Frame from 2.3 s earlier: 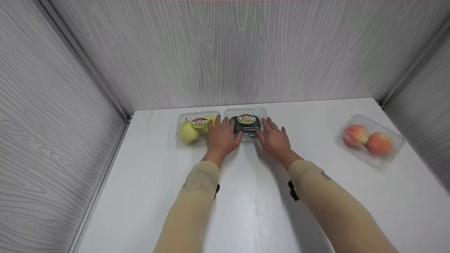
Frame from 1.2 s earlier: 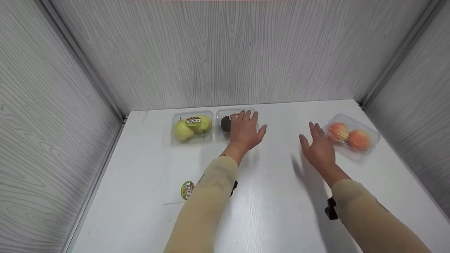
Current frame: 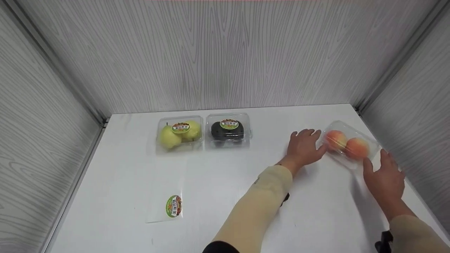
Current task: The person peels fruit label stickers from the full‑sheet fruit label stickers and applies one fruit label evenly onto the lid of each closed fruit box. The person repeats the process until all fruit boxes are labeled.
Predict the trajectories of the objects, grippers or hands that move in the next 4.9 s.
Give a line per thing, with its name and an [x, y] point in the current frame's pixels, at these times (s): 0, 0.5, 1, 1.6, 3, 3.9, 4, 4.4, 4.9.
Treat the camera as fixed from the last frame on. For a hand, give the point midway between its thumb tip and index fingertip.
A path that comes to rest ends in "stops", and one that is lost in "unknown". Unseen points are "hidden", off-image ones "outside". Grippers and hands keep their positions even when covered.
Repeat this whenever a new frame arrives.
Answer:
clear box of two peaches: [348, 144] [348, 144] [348, 144] [343, 145] [318, 152] [297, 156] [295, 156] [288, 158] [279, 162]
left hand: [320, 134] [327, 136] [326, 138] [321, 142] [296, 154] [276, 161] [274, 162] [267, 165] [259, 170]
right hand: [372, 151] [366, 153] [362, 152] [357, 153] [331, 158] [311, 160] [310, 161] [303, 162] [295, 166]

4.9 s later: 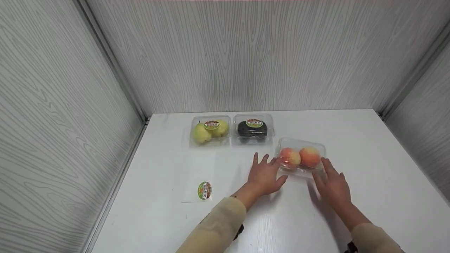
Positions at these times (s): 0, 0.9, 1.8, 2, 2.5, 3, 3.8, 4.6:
clear box of two peaches: [300, 157] [288, 161] [287, 160] [285, 161] [277, 162] [271, 162] [266, 163] [267, 163]
left hand: [281, 163] [269, 166] [268, 157] [265, 159] [258, 162] [251, 164] [247, 164] [247, 162]
right hand: [315, 161] [304, 163] [302, 160] unknown

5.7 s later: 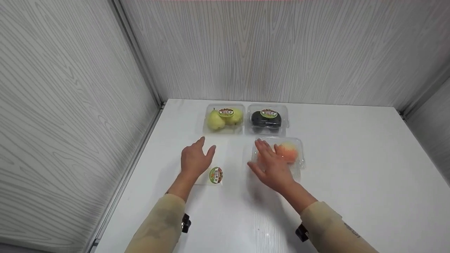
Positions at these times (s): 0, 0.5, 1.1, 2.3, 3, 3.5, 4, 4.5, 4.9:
white sticker backing sheet: [212, 162] [212, 162] [212, 162] [214, 158] [214, 159] [215, 160] [216, 155] [228, 149] [230, 146]
oval fruit label sticker: [216, 175] [216, 175] [216, 175] [216, 175] [217, 177] [219, 177] [224, 158] [237, 146] [238, 144]
left hand: [206, 139] [194, 149] [198, 155] [202, 155] [205, 158] [206, 160] [210, 153] [219, 146] [225, 143]
right hand: [249, 150] [219, 167] [216, 176] [216, 177] [217, 177] [218, 177] [228, 159] [234, 145] [234, 142]

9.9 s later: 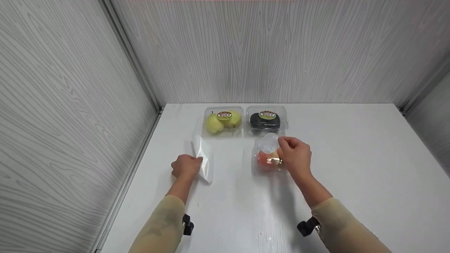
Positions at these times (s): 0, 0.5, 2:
white sticker backing sheet: [203, 159] [199, 152] [192, 155]
left hand: [195, 157] [197, 151] [262, 133]

